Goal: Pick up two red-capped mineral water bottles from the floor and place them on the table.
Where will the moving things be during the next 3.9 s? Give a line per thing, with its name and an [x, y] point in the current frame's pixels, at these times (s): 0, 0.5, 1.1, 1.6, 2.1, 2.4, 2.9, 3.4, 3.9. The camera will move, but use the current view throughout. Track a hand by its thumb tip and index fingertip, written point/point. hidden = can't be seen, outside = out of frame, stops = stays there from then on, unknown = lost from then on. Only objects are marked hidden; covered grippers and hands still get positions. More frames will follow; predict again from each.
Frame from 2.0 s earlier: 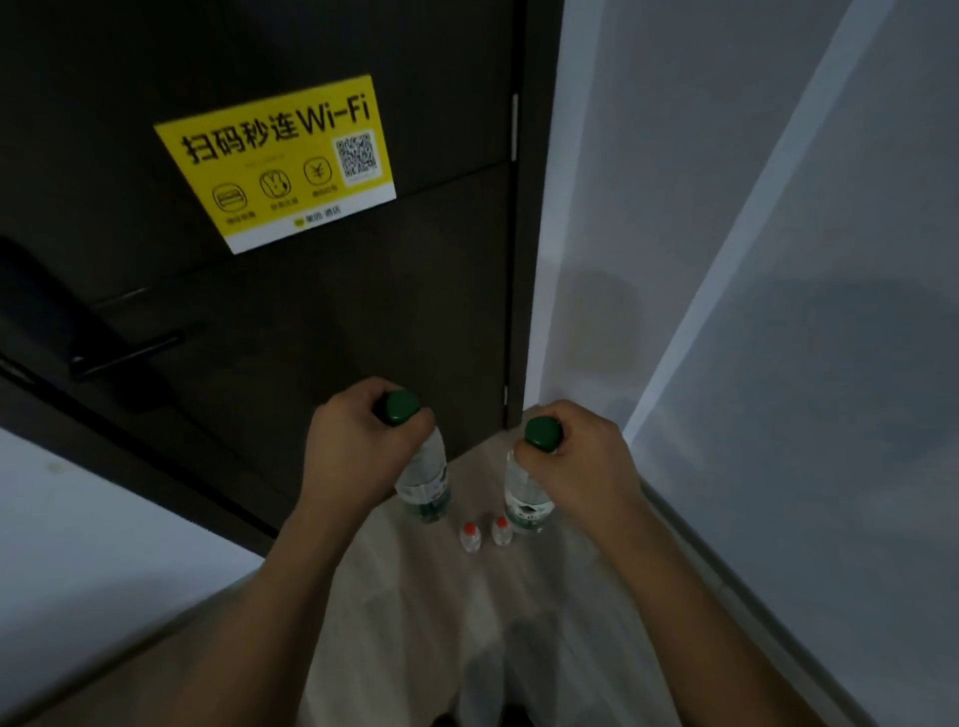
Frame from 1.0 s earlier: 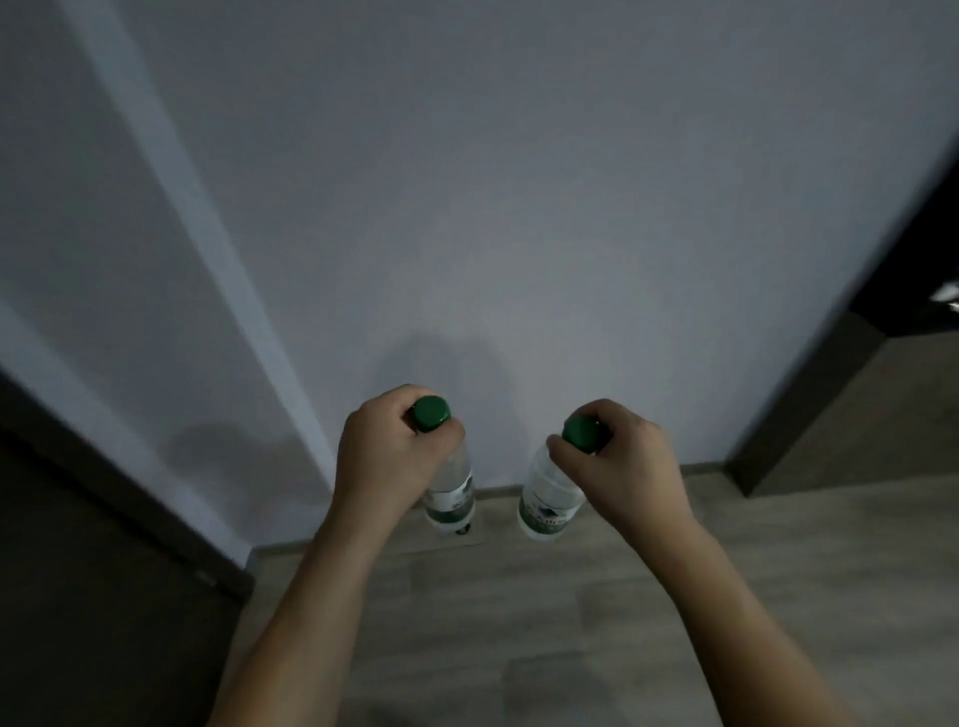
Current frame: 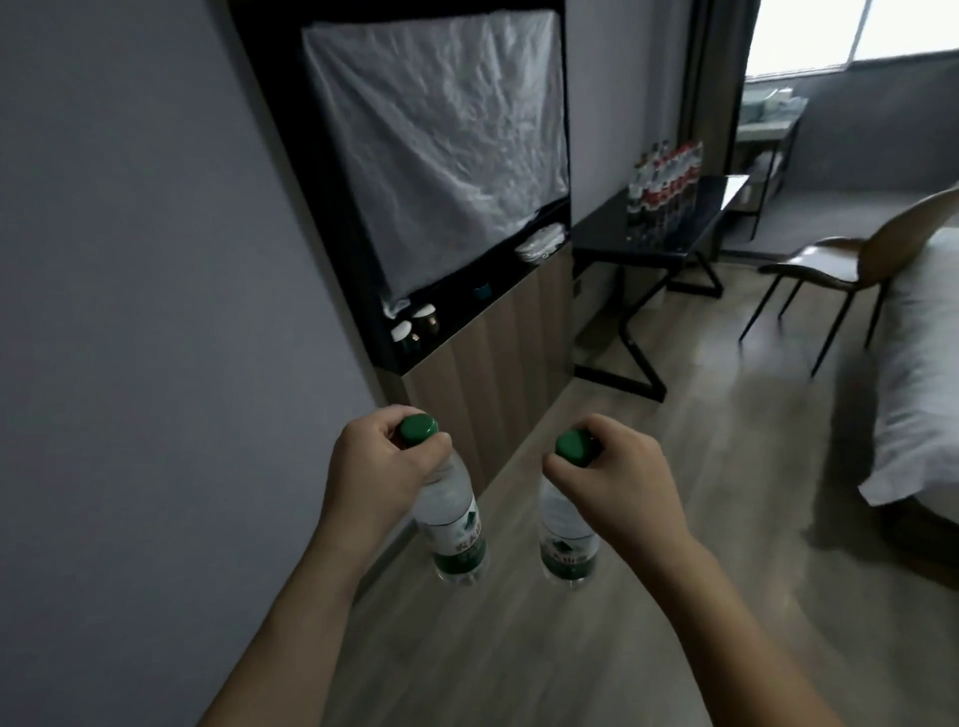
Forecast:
green-capped water bottle: [447, 507] [590, 323] [676, 235] [703, 188] [703, 156] [725, 157] [760, 124] [743, 117] [706, 122]
green-capped water bottle: [568, 517] [663, 344] [729, 253] [746, 207] [743, 164] [762, 169] [789, 133] [765, 122] [718, 128]
left hand: [443, 439]/[439, 439] [590, 302]/[583, 301] [673, 218]/[665, 220] [700, 175]/[696, 174] [707, 147]/[706, 143] [724, 150]/[724, 146] [757, 120]/[755, 118] [743, 113]/[740, 112] [698, 126]/[695, 126]
right hand: [551, 456]/[571, 462] [655, 323]/[669, 323] [720, 234]/[730, 234] [742, 189]/[748, 189] [747, 151]/[752, 150] [760, 157]/[764, 157] [787, 127]/[792, 123] [762, 118]/[767, 115] [708, 132]/[710, 131]

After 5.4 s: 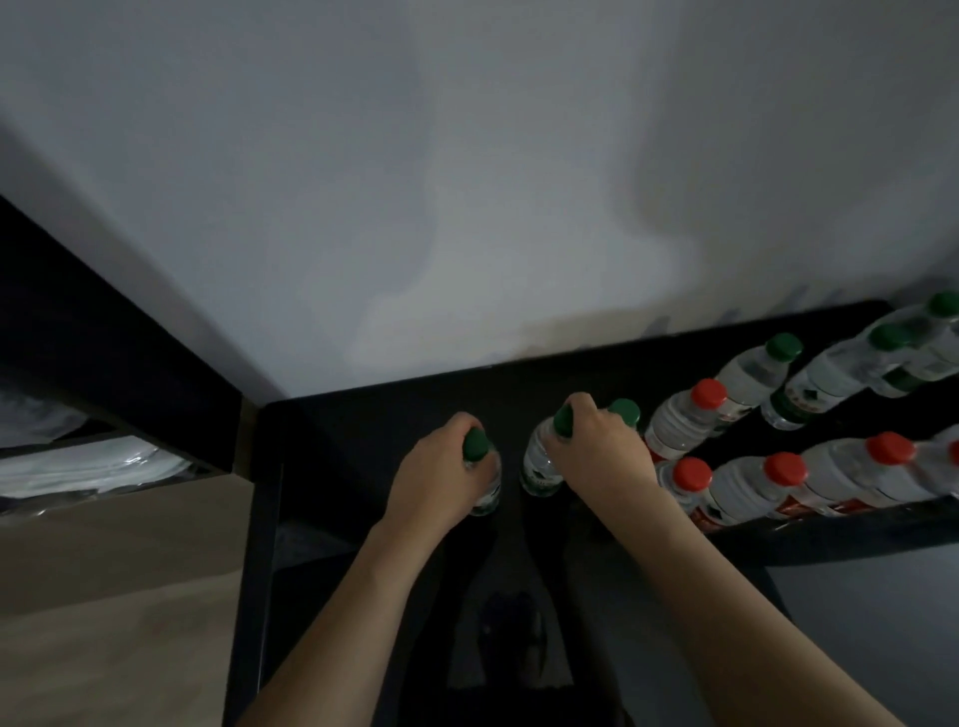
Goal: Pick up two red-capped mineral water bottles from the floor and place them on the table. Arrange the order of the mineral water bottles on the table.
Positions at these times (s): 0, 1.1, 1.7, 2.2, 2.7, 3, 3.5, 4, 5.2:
green-capped water bottle: [481, 477] outside hidden hidden hidden hidden hidden hidden hidden
green-capped water bottle: [545, 454] outside hidden hidden hidden hidden hidden hidden hidden
left hand: [494, 455]/[484, 440] outside unknown
right hand: [550, 425]/[571, 410] outside outside outside unknown

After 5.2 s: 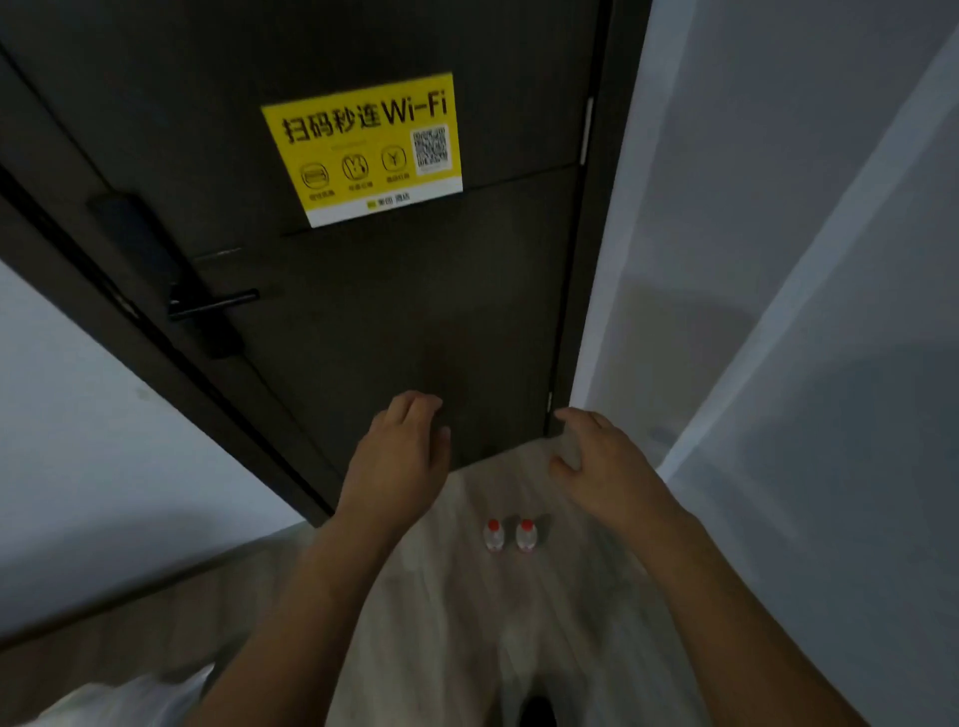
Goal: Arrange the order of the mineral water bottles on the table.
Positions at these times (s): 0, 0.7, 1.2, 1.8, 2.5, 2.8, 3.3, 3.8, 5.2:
red-capped water bottle: [494, 534] [494, 534] [494, 534] [498, 527] [500, 455] [505, 368] [532, 361] [660, 410] hidden
red-capped water bottle: [526, 534] [526, 534] [526, 534] [522, 535] [542, 477] [568, 402] [624, 402] [766, 504] hidden
left hand: [447, 427]/[439, 400] [497, 502]/[492, 486] [496, 520]/[489, 502] [499, 526]/[492, 509] [508, 445]/[501, 438] [511, 349]/[501, 331] [554, 305]/[545, 294] [715, 364]/[700, 359] unknown
right hand: [543, 452]/[554, 405] [523, 516]/[531, 494] [520, 531]/[531, 508] [519, 530]/[525, 521] [536, 459]/[548, 460] [566, 368]/[585, 369] [632, 334]/[653, 335] [822, 435]/[856, 449] unknown

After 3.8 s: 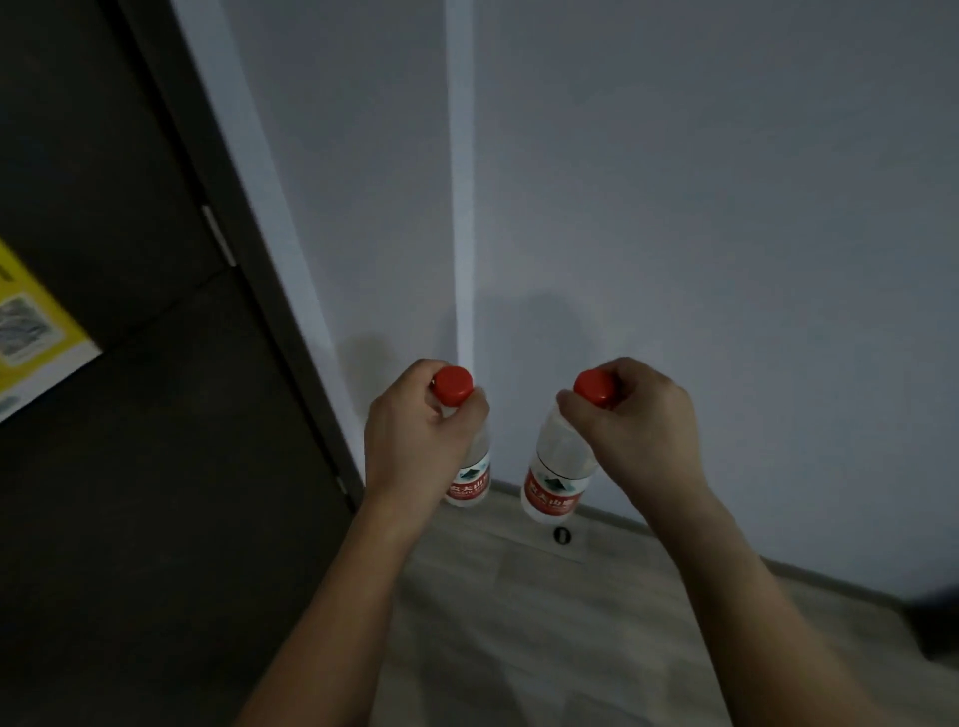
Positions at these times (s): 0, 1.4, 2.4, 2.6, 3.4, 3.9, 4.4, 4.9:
red-capped water bottle: [466, 445] outside hidden hidden hidden hidden hidden hidden

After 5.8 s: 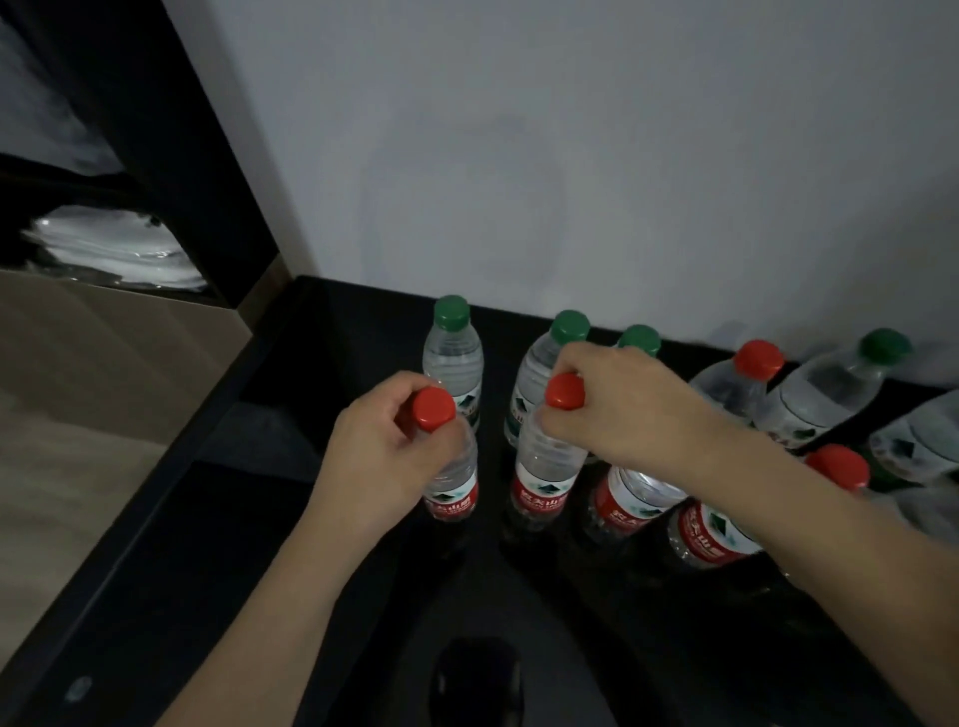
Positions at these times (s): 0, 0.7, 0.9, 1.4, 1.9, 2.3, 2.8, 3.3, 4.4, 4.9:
green-capped water bottle: [453, 360] [453, 360] [453, 360] [453, 360] [434, 342] [315, 265] [303, 244] [303, 241] stops
green-capped water bottle: [539, 375] [539, 375] [539, 375] [539, 375] [531, 374] [433, 277] [364, 246] [353, 248] [364, 254] [364, 254]
red-capped water bottle: [448, 462] [445, 431] stops
left hand: [468, 426]/[456, 409] [478, 423]/[459, 428] [465, 439]/[396, 387] [440, 305]/[411, 265] [457, 308]/[421, 303] [305, 173]/[278, 171] [298, 179]/[280, 171] [302, 178]/[292, 171] [669, 427]/[619, 382] [645, 454]/[600, 391]
right hand: [537, 418]/[558, 401] [557, 448]/[547, 391] [593, 436]/[592, 363] [563, 305]/[563, 273] [524, 339]/[553, 317] [411, 210]/[453, 204] [345, 195]/[353, 179] [339, 192]/[338, 178] outside/[955, 354] [765, 491]/[760, 390]

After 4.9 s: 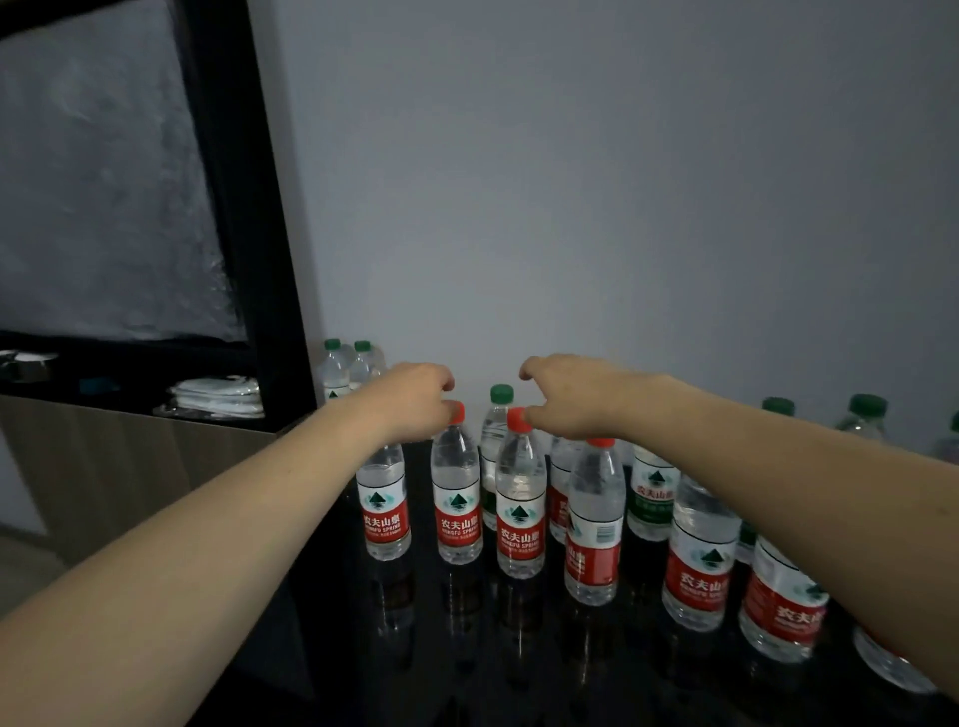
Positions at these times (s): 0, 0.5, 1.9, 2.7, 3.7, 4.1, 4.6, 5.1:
red-capped water bottle: [384, 495] [384, 495] [384, 495] [384, 495] [384, 495] [384, 495] [390, 488] [437, 401]
red-capped water bottle: [456, 487] [450, 475] [387, 363] [388, 389] [365, 375] stops
red-capped water bottle: [520, 496] [519, 488] [421, 376] [416, 394] [403, 395] stops
green-capped water bottle: [496, 447] [496, 447] [496, 447] [496, 447] [496, 447] [496, 447] [500, 461] [479, 377]
left hand: [461, 401]/[449, 384] [464, 408]/[452, 400] [392, 322]/[390, 317] [394, 353]/[387, 347] [386, 438]/[381, 428] [394, 416]/[379, 374] [398, 410]/[379, 409] [441, 347]/[427, 344]
right hand: [518, 409]/[523, 370] [497, 432]/[521, 416] [406, 339]/[420, 332] [405, 361]/[416, 352] [503, 424]/[511, 383] [491, 405]/[496, 377] [477, 397]/[498, 392] [469, 319]/[491, 329]

